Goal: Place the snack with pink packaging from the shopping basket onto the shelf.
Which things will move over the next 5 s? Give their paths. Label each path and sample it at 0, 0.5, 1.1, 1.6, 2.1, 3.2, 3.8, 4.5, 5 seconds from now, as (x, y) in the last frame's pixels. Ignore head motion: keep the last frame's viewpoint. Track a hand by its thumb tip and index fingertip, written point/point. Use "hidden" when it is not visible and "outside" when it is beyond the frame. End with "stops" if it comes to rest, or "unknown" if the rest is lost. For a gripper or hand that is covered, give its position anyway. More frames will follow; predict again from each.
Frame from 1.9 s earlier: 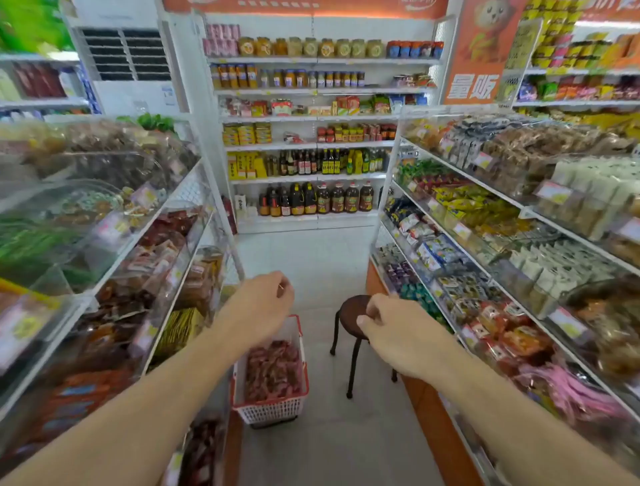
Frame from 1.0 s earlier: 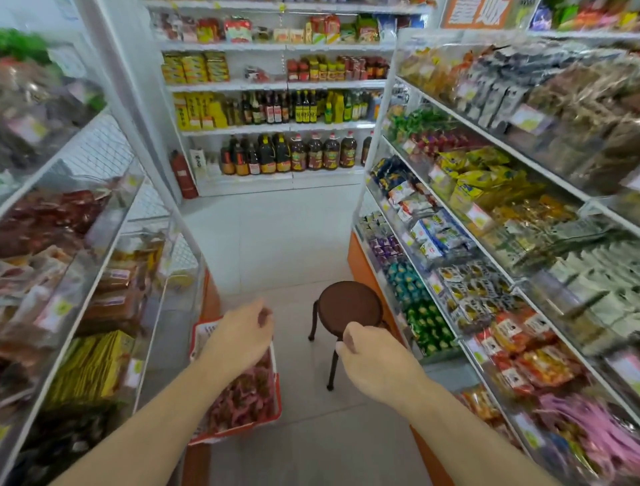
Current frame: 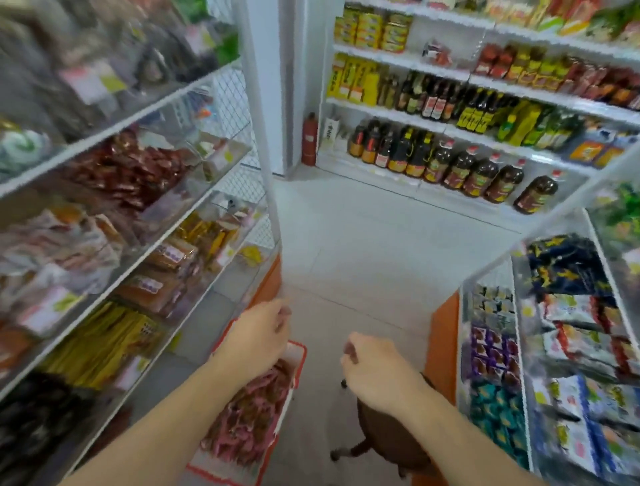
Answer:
pink snack packet: hidden hidden hidden hidden hidden hidden (210, 392) (196, 387) (173, 392)
left hand: (283, 321)/(289, 316) (170, 337)/(176, 332) (142, 355)/(144, 348) (197, 377)/(189, 368) (234, 400)/(226, 393) (207, 458)/(164, 460) (197, 392)/(204, 388) (190, 394)/(192, 395) (172, 419)/(151, 421)
right hand: (345, 354)/(348, 359) (239, 326)/(244, 329) (215, 300)/(219, 303) (243, 340)/(243, 343) (249, 375)/(245, 374) (240, 398)/(224, 398) (214, 384)/(197, 391) (206, 385)/(208, 378) (177, 392)/(168, 387)

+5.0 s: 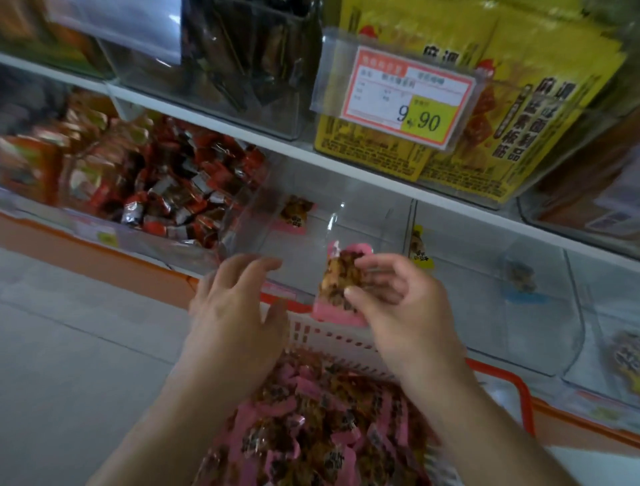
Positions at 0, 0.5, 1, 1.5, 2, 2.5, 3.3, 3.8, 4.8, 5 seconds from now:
pink snack packet: (342, 284) (323, 214) (320, 208) (322, 207) (323, 214) stops
pink snack packet: hidden hidden hidden hidden hidden hidden (300, 345) (307, 291) (347, 211) (361, 222)
left hand: (284, 298)/(281, 255) (270, 324)/(241, 250) (272, 320)/(246, 248) (268, 322)/(244, 249) (212, 338)/(208, 273) (193, 389)/(199, 328) (278, 329)/(293, 323) (269, 293)/(275, 263) (255, 318)/(266, 261) (241, 320)/(265, 263)
right hand: (343, 294)/(353, 267) (319, 211)/(322, 204) (291, 242)/(280, 221) (292, 242)/(278, 210) (335, 352)/(317, 356) (255, 386)/(274, 349) (326, 341)/(310, 322) (299, 305)/(301, 263) (340, 222)/(343, 200) (321, 252)/(320, 231)

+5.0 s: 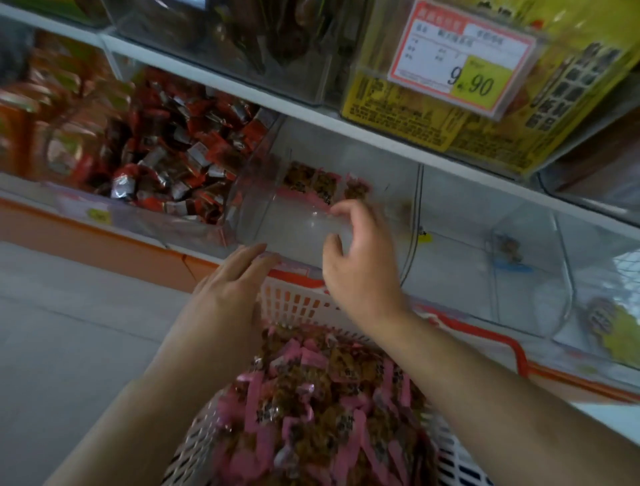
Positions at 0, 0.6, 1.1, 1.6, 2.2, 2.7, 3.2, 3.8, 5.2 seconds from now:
pink snack packet: hidden hidden (342, 365) (345, 291) (359, 194) (351, 196) (344, 200) stops
left hand: (253, 307)/(277, 247) (206, 367)/(205, 333) (330, 349)/(324, 355) (347, 296)/(343, 286) (367, 191)/(371, 196) (360, 204)/(354, 189) (288, 296)/(303, 265) (242, 392)/(202, 304) (332, 299)/(343, 290)
right hand: (334, 235)/(333, 213) (347, 392)/(341, 350) (379, 367)/(361, 351) (443, 333)/(455, 287) (435, 370)/(442, 328) (431, 363)/(438, 330) (438, 352)/(443, 310) (308, 421)/(319, 359) (399, 326)/(389, 302)

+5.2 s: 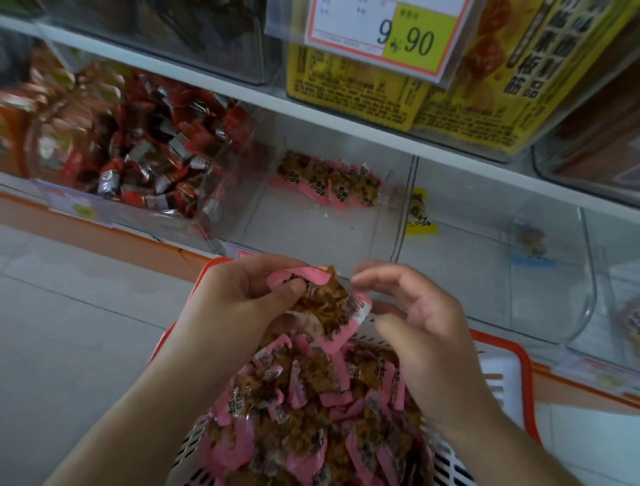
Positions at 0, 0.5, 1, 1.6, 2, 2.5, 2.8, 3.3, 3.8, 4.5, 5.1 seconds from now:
pink snack packet: (322, 304) (320, 309) (345, 280) (312, 227) (278, 192) (276, 201) stops
pink snack packet: hidden hidden hidden hidden hidden hidden hidden hidden (283, 360) (336, 299) (301, 205)
left hand: (298, 288)/(310, 278) (294, 285)/(303, 300) (331, 315)/(337, 319) (227, 281)/(232, 232) (251, 300)/(216, 222) (253, 300)/(217, 223) (235, 288)/(219, 224) (194, 329)/(191, 309) (191, 284)/(185, 258) (319, 310)/(321, 317) (266, 292)/(249, 227)
right hand: (369, 318)/(355, 291) (357, 306)/(352, 286) (367, 293)/(398, 260) (288, 254)/(306, 221) (273, 204)/(275, 182) (266, 218)/(279, 191) (279, 200)/(282, 182) (277, 358)/(279, 317) (300, 324)/(305, 329) (341, 325)/(348, 286) (312, 215)/(312, 191)

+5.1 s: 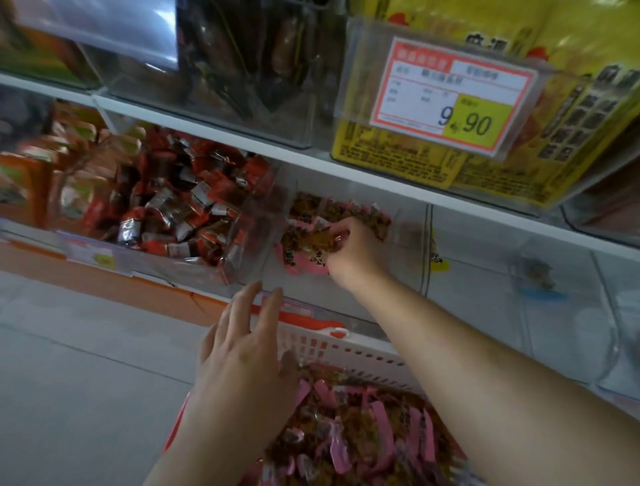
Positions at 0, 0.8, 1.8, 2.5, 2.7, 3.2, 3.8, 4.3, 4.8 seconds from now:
pink snack packet: hidden hidden (363, 399) (353, 376) (356, 324) (348, 253) (344, 252) (342, 263) (342, 263)
left hand: (295, 340)/(276, 274) (247, 333)/(259, 282) (359, 387)/(370, 377) (332, 323)/(341, 323) (299, 334)/(297, 282) (299, 338)/(274, 266) (265, 322)/(273, 273) (210, 399)/(217, 363) (253, 333)/(246, 321)
right hand: (328, 255)/(328, 232) (330, 290)/(326, 280) (362, 407)/(352, 390) (377, 390)/(364, 345) (368, 341)/(366, 300) (350, 255)/(350, 239) (344, 254)/(351, 232) (233, 472)/(247, 398) outside/(284, 391)

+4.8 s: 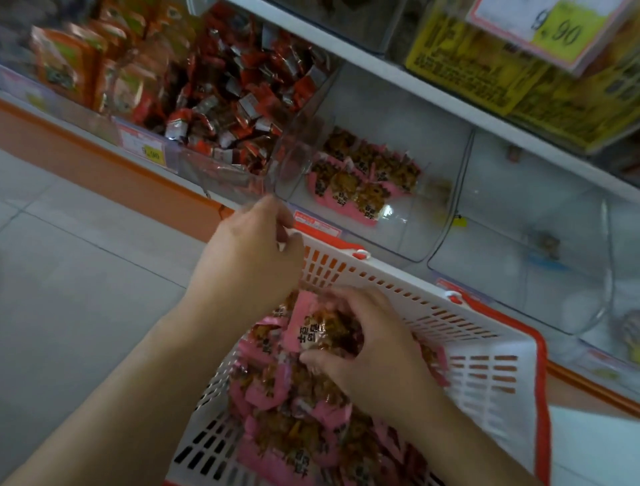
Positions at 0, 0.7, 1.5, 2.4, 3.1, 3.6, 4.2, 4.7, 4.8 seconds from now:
pink snack packet: (322, 329) (394, 282) (407, 207) (402, 210) stops
pink snack packet: hidden hidden hidden hidden (380, 328) (388, 271) (409, 264) (318, 194) (313, 195)
left hand: (303, 231)/(295, 221) (378, 291)/(396, 236) (402, 204)/(418, 190) (292, 271)/(287, 224) (334, 258)/(330, 263) (367, 260)/(381, 260) (355, 234)/(359, 218) (320, 254)/(300, 182) (321, 252)/(300, 180)
right hand: (295, 353)/(318, 288) (404, 281)/(419, 253) (462, 286)/(460, 277) (471, 303)/(456, 304) (383, 318)/(377, 306) (448, 278)/(437, 258) (410, 280)/(425, 243) (324, 194)/(323, 175) (320, 196)/(314, 177)

